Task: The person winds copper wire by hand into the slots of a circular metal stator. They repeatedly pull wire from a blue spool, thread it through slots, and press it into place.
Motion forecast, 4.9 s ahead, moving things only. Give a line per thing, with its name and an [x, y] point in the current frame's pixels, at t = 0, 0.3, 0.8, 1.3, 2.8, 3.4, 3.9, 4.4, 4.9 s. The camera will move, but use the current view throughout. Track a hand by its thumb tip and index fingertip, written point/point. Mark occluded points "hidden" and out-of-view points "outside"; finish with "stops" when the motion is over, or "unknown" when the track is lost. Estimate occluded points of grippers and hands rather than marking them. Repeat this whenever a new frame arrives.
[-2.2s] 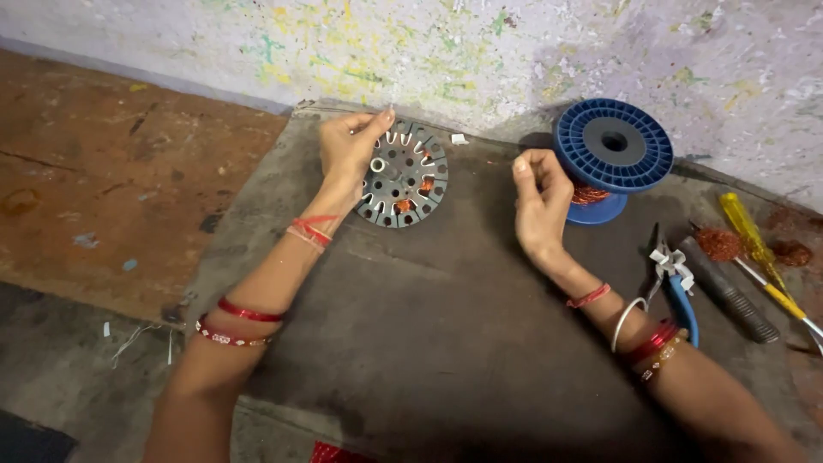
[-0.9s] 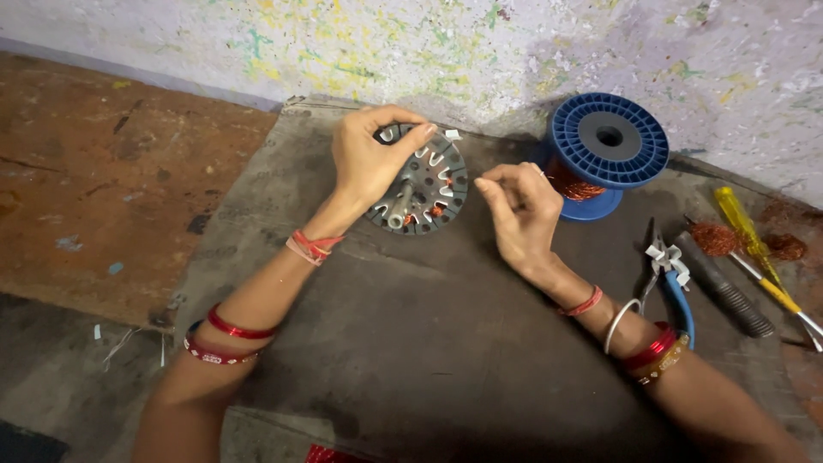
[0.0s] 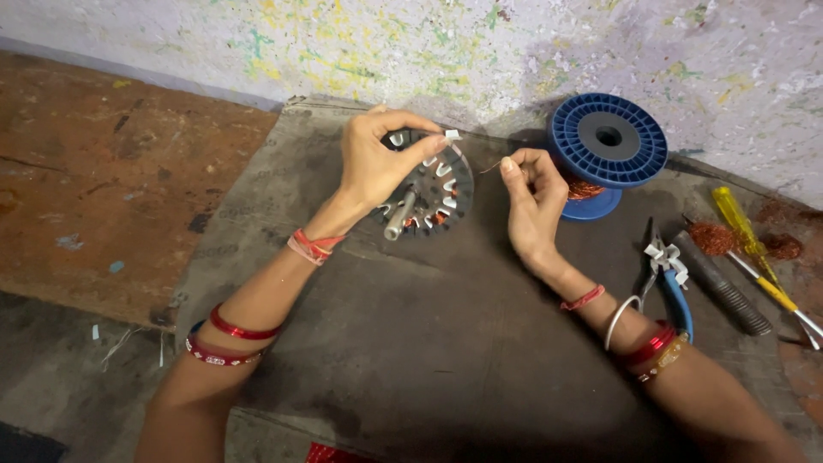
circular slotted metal stator: [420, 181] [404, 174] [399, 172] [408, 171] [411, 171] [403, 166] [406, 167] [418, 171] [427, 175]
thin copper wire strand: [494, 166] [502, 163] hidden hidden [488, 170] [501, 165] [485, 172] [469, 180] [488, 169]
left hand: [441, 141]/[435, 133] [401, 116]/[399, 114] [394, 119]/[389, 117] [415, 120]/[404, 111] [413, 116]/[413, 111] [396, 113]/[393, 106] [403, 114]/[397, 107] [427, 129]/[420, 117] [447, 146]/[440, 133]
right hand: [507, 160]/[507, 166] [509, 165]/[512, 172] [476, 208]/[491, 183] [470, 195]/[455, 168] [491, 170]/[496, 174] [505, 165]/[510, 168] [443, 251]/[418, 244] [473, 184]/[482, 164] [494, 168]/[503, 169]

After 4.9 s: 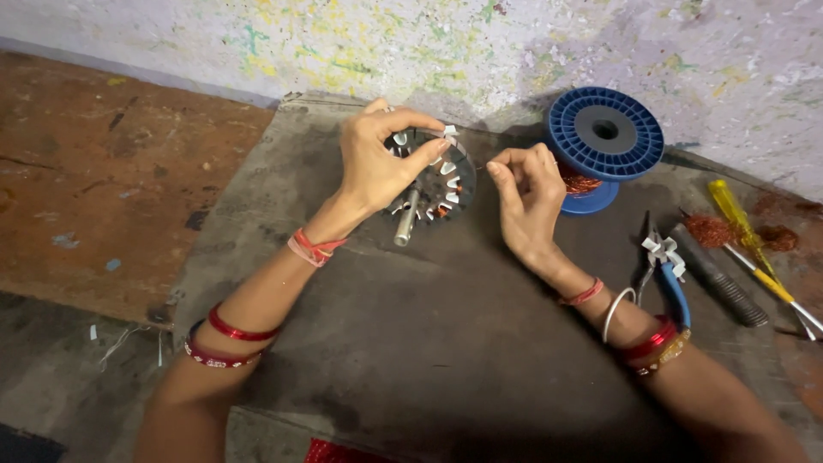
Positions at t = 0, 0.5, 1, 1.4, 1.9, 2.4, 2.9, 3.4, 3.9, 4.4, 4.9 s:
circular slotted metal stator: [422, 172] [405, 166] [399, 160] [395, 158] [406, 164] [417, 169] [424, 171] [406, 162] [395, 157] stops
thin copper wire strand: [484, 166] [480, 165] [496, 163] [488, 166] [477, 171] [466, 176] [484, 162] [478, 165] [494, 173] [511, 182] [528, 191]
left hand: [443, 143]/[435, 130] [406, 112]/[403, 105] [390, 108]/[385, 102] [385, 107]/[382, 102] [408, 113]/[403, 105] [425, 129]/[418, 114] [444, 144]/[439, 129] [403, 111]/[398, 102] [385, 107]/[381, 104] stops
right hand: [489, 164]/[499, 166] [486, 168]/[493, 170] [502, 161]/[506, 168] [482, 196]/[492, 175] [465, 198]/[452, 178] [473, 178]/[481, 170] [490, 161]/[498, 162] [485, 167]/[493, 168] [486, 165]/[496, 155] [440, 219]/[432, 170] [431, 239]/[411, 201]

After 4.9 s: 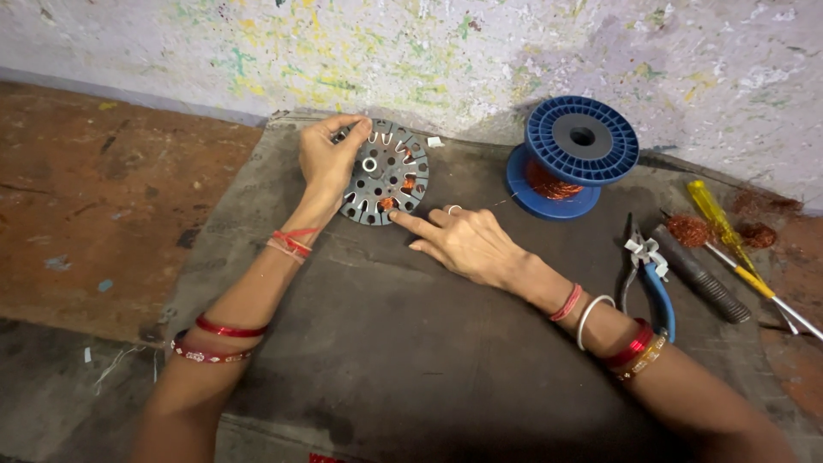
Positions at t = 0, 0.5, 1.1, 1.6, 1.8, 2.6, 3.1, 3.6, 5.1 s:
circular slotted metal stator: [381, 172] [380, 173] [386, 174] [396, 177] [397, 177] [394, 177] [399, 179] stops
thin copper wire strand: [507, 199] [479, 198] [447, 197] [449, 197] [450, 197] [453, 196] hidden hidden [482, 171]
left hand: [368, 123]/[364, 121] [371, 126]/[365, 119] [381, 132]/[375, 116] [393, 142]/[387, 123] [395, 140]/[391, 124] [390, 139]/[389, 124] [397, 146]/[397, 128] [396, 140]/[394, 124] [403, 147]/[401, 130]
right hand: [416, 249]/[394, 212] [444, 207]/[449, 157] [450, 196]/[457, 222] [459, 195]/[454, 142] [468, 192]/[458, 142] [458, 195]/[460, 193] [445, 217]/[455, 155] [462, 199]/[463, 146] [485, 172]/[492, 185]

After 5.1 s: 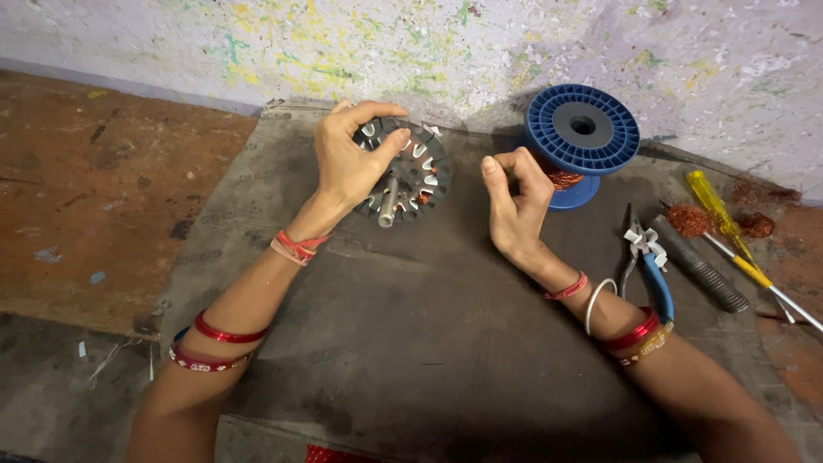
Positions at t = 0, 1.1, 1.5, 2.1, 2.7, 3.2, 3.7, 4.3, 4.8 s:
circular slotted metal stator: [400, 168] [381, 158] stops
blue spool of copper wire: [572, 147] [572, 147] [572, 147] [572, 147] [572, 147] [578, 145] [586, 148] [591, 149] [593, 153]
thin copper wire strand: [482, 159] [464, 185] [457, 194] [399, 319] [442, 299] [477, 283] [475, 269] [479, 255] [481, 243]
left hand: [402, 135]/[400, 117] [469, 209]/[472, 165] [447, 161]/[415, 181] [493, 243]/[506, 206] [460, 274]/[468, 280] [424, 327]/[432, 340] [429, 312]/[436, 326] [448, 287]/[459, 296] [455, 275]/[465, 283]
right hand: [486, 160]/[492, 174] [443, 239]/[451, 236] [463, 195]/[473, 201] [399, 325]/[440, 312] [498, 93]/[518, 90] [531, 149]/[574, 99] [529, 125]/[581, 73] [553, 126]/[603, 103] [621, 181]/[600, 99]

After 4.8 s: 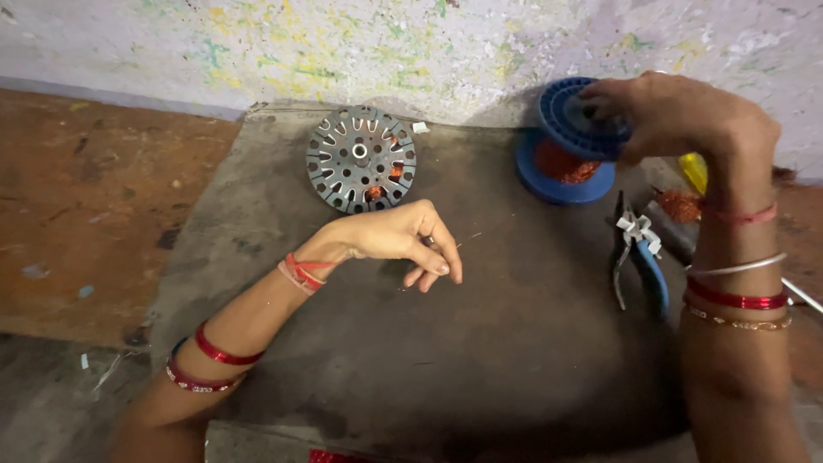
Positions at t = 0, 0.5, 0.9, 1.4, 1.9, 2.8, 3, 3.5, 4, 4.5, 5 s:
blue spool of copper wire: [579, 140] [578, 138] [583, 137] [592, 141] [599, 141] [597, 142] [596, 140] [597, 141] [593, 146] stops
thin copper wire strand: [468, 239] [463, 244] [483, 229] [512, 194] [490, 186] [487, 180] [486, 173] [439, 172] [476, 173] [452, 167] [431, 163]
left hand: [443, 273]/[454, 280] [445, 268]/[456, 275] [449, 262]/[460, 269] [459, 222]/[476, 222] [455, 195]/[454, 192] [447, 189]/[449, 182] [442, 187]/[453, 174] [422, 173]/[432, 168] [430, 177]/[438, 168] [444, 185]/[457, 167] [380, 111]/[339, 76]
right hand: [608, 168]/[583, 85] [566, 156]/[570, 92] [547, 121]/[600, 93] [584, 164]/[603, 86] [617, 169]/[615, 77] [567, 155]/[601, 90] [604, 177]/[593, 87] [447, 174]/[437, 150] [553, 116]/[608, 105] [610, 170]/[597, 101] [430, 161]/[418, 120]

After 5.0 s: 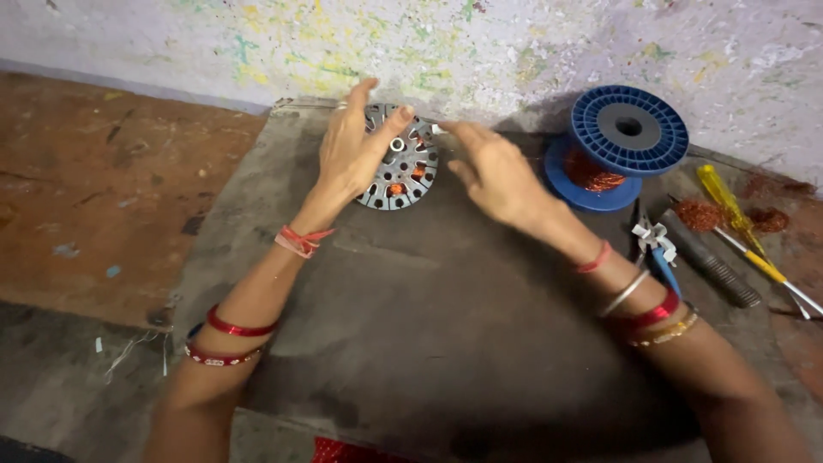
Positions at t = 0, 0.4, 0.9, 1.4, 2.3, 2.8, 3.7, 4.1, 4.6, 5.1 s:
circular slotted metal stator: [390, 157] [389, 160] [400, 165] [405, 169] [397, 165] [400, 164] [409, 168] [397, 164] stops
thin copper wire strand: [454, 165] [438, 161] [461, 150] [470, 145] [515, 168] [449, 162] [472, 147] [480, 150] [465, 156] [448, 163]
left hand: [407, 113]/[369, 78] [421, 155]/[374, 98] [407, 163]/[405, 107] [405, 174]/[412, 110] [401, 163]/[398, 105] [402, 163]/[400, 105] [412, 176]/[420, 114] [400, 160]/[399, 107] stops
right hand: [453, 163]/[444, 123] [445, 170]/[447, 162] [465, 152]/[466, 159] [476, 147]/[473, 158] [455, 190]/[428, 156] [451, 169]/[452, 162] [479, 147]/[481, 155] [489, 150]/[492, 164] [461, 178]/[458, 147] [451, 170]/[450, 159]

